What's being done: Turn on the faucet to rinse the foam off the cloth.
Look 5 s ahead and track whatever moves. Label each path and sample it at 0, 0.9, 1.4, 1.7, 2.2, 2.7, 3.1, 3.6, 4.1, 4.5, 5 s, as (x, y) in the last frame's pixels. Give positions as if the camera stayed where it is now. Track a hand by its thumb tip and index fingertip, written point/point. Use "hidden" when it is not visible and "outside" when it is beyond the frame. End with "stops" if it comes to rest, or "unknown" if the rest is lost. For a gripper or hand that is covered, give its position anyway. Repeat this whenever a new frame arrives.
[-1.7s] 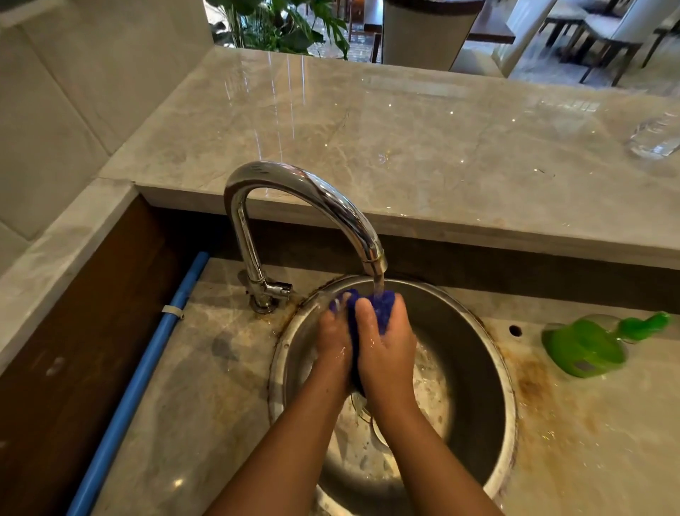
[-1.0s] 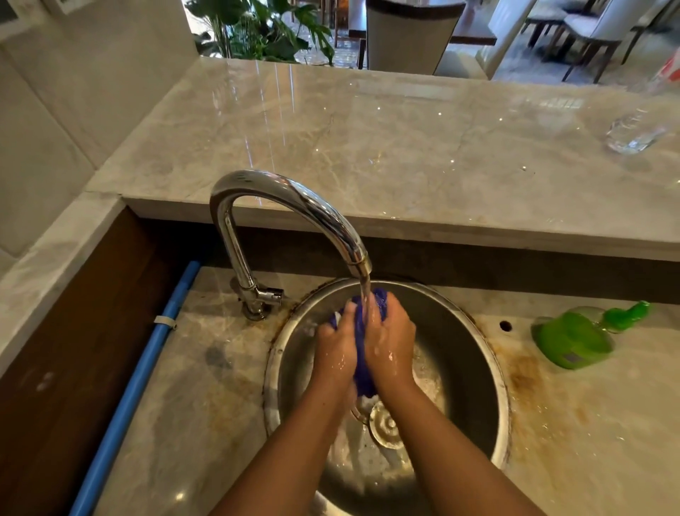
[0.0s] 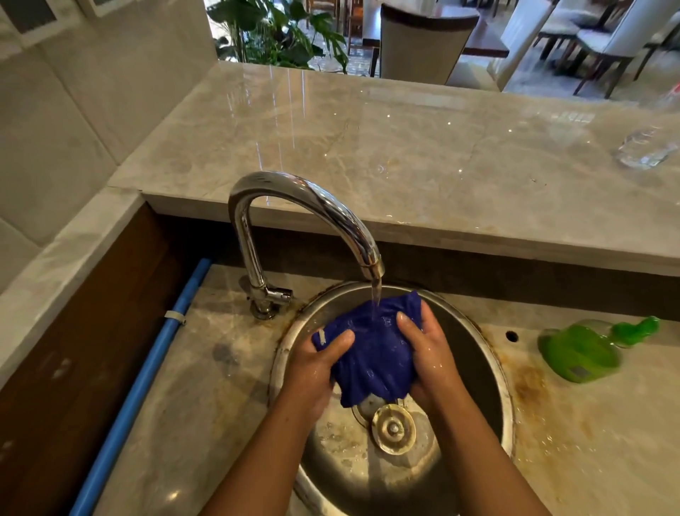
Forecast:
blue cloth: (373, 349) (394, 376) (376, 342) (368, 341) (380, 341) (377, 326) (376, 332) (367, 342) (377, 344) (375, 341) (361, 321)
left hand: (357, 335)/(348, 324) (383, 336)/(377, 324) (364, 311)/(360, 314) (340, 304)/(345, 295) (350, 320)/(346, 308) (339, 288)/(338, 287) (357, 283)/(370, 285) (350, 288)/(356, 288) (371, 334)/(376, 335) (345, 308)/(343, 306) (346, 303)/(356, 310)
right hand: (392, 314)/(391, 299) (379, 353)/(368, 333) (392, 366)/(385, 353) (402, 330)/(405, 328) (415, 311)/(419, 304) (407, 294)/(410, 291) (408, 300)/(377, 303) (380, 325)/(360, 324) (397, 294)/(386, 300) (413, 299)/(393, 309) (363, 316)/(363, 327)

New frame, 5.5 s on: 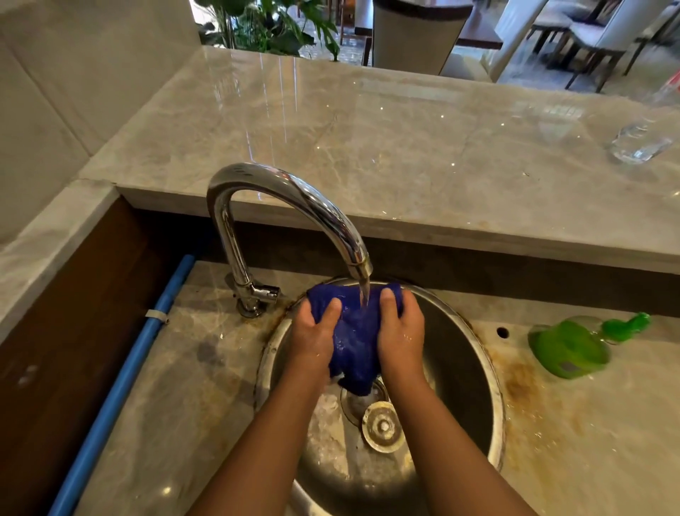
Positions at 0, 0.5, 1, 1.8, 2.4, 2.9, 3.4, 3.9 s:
blue cloth: (357, 334) (354, 339) (345, 313) (341, 315) (356, 337) (353, 325) (358, 331) (351, 335)
left hand: (341, 297)/(330, 291) (352, 306)/(358, 297) (350, 303)/(370, 319) (344, 303)/(364, 314) (347, 316)/(353, 323) (330, 284)/(338, 289) (351, 298)/(359, 294) (341, 295)/(354, 300)
right hand: (387, 291)/(376, 299) (368, 294)/(363, 303) (346, 298)/(343, 305) (345, 294)/(340, 303) (378, 275)/(368, 280) (384, 286)/(374, 295) (381, 289)/(368, 301) (364, 291)/(360, 308)

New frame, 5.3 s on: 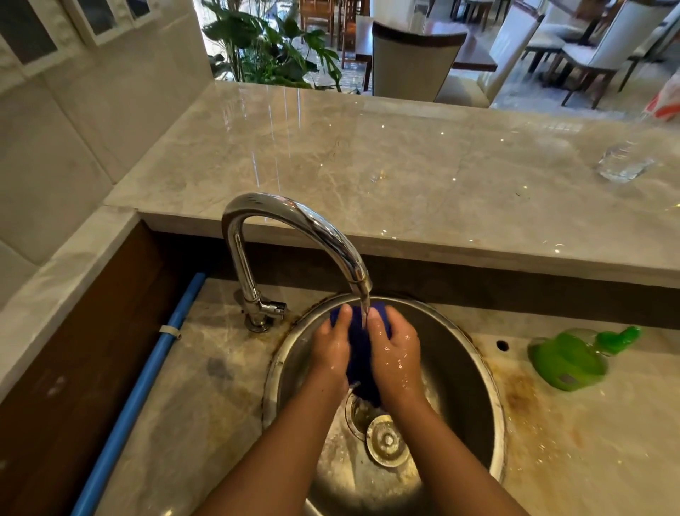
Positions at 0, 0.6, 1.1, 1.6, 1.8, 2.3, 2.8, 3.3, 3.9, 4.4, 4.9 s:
blue cloth: (360, 351) (359, 350) (366, 352) (361, 348) (350, 338) (354, 344) (362, 366) (373, 373) (365, 366) (367, 368) (360, 369)
left hand: (348, 308)/(359, 315) (346, 307)/(353, 312) (353, 303)/(359, 310) (358, 315)/(358, 313) (351, 309)/(362, 320) (348, 311)/(361, 326) (357, 322)/(358, 331) (367, 332)/(374, 336) (357, 323)/(367, 329) (366, 330)/(371, 335) (352, 322)/(363, 329)
right hand: (370, 309)/(363, 327) (371, 309)/(363, 324) (391, 304)/(379, 317) (379, 300)/(372, 316) (354, 313)/(351, 332) (364, 321)/(357, 339) (388, 322)/(378, 340) (385, 323)/(376, 340) (381, 316)/(372, 335) (379, 319)/(371, 338) (374, 312)/(364, 332)

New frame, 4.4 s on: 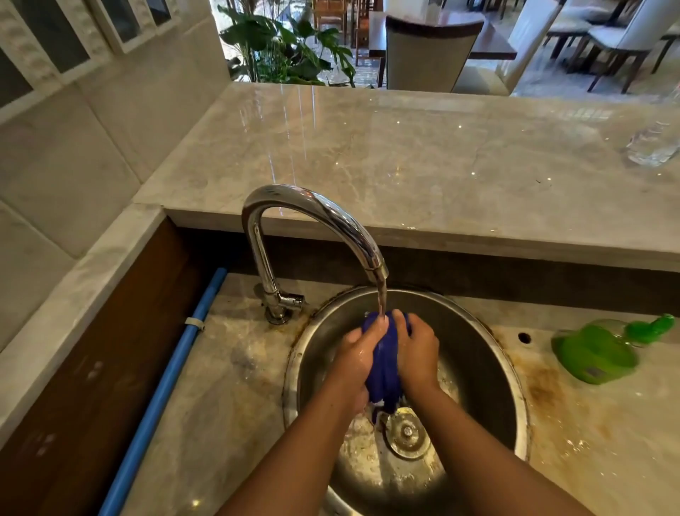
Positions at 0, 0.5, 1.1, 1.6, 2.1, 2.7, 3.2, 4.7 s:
blue cloth: (385, 359) (378, 359) (393, 351) (384, 347) (386, 353) (383, 340) (377, 341) (373, 346)
left hand: (384, 320)/(388, 325) (369, 312)/(380, 320) (393, 303)/(393, 309) (375, 310)/(389, 314) (376, 312)/(387, 318) (361, 307)/(365, 313) (359, 312)/(354, 312) (366, 331)/(363, 327)
right hand: (397, 310)/(388, 329) (391, 303)/(382, 323) (405, 302)/(393, 319) (397, 290)/(390, 311) (397, 300)/(389, 320) (400, 299)/(393, 299) (396, 313)/(394, 304) (378, 368)/(367, 353)

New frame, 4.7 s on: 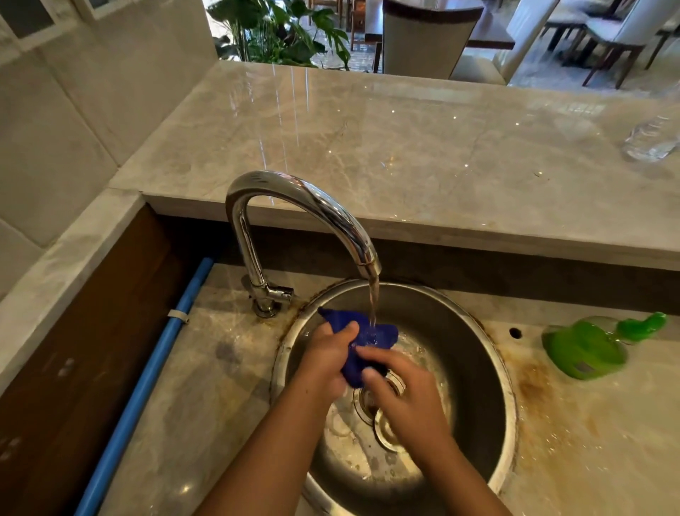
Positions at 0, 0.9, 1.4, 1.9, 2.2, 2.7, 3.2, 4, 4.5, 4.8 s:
blue cloth: (363, 342) (358, 344) (363, 340) (370, 336) (358, 317) (368, 340) (368, 346) (361, 337) (368, 342) (354, 322)
left hand: (357, 326)/(354, 322) (339, 334)/(339, 320) (348, 299)/(354, 293) (343, 302)/(352, 304) (349, 301)/(366, 312) (354, 305)/(350, 297) (355, 302)/(358, 306) (341, 294)/(344, 297) (365, 316)/(358, 312) (354, 317)/(380, 332)
right hand: (368, 365)/(357, 350) (379, 329)/(375, 317) (375, 325)/(357, 334) (397, 302)/(390, 303) (358, 304)/(354, 317) (382, 313)/(379, 310) (384, 323)/(380, 321) (387, 300)/(381, 312) (392, 307)/(385, 319) (351, 311)/(350, 316)

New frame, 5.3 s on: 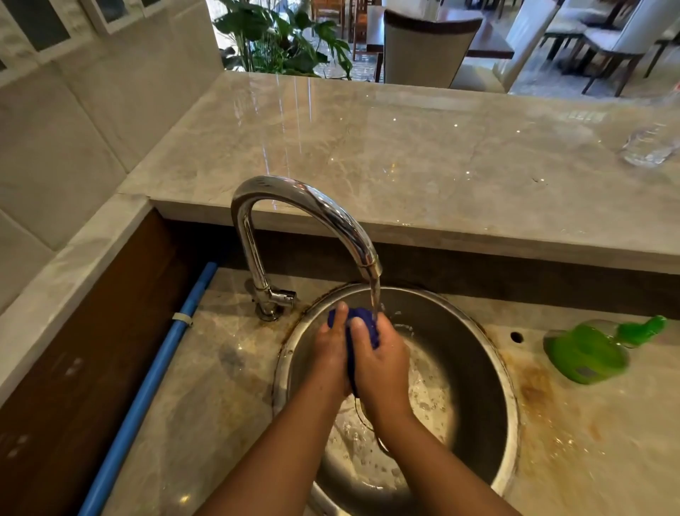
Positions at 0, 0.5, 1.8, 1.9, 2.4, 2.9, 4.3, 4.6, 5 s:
blue cloth: (354, 335) (362, 347) (369, 341) (366, 325) (369, 340) (378, 349) (371, 344) (368, 326) (370, 353)
left hand: (342, 303)/(358, 319) (347, 301)/(354, 310) (355, 294)/(364, 304) (360, 300)/(378, 317) (358, 301)/(359, 306) (384, 319)/(385, 319) (374, 316)/(370, 315) (372, 298)/(385, 329) (366, 335)/(359, 318)
right hand: (358, 318)/(351, 326) (382, 311)/(372, 328) (386, 299)/(375, 317) (363, 304)/(360, 325) (393, 301)/(383, 316) (394, 306)/(387, 324) (401, 308)/(385, 325) (365, 307)/(358, 333) (396, 312)/(385, 318)

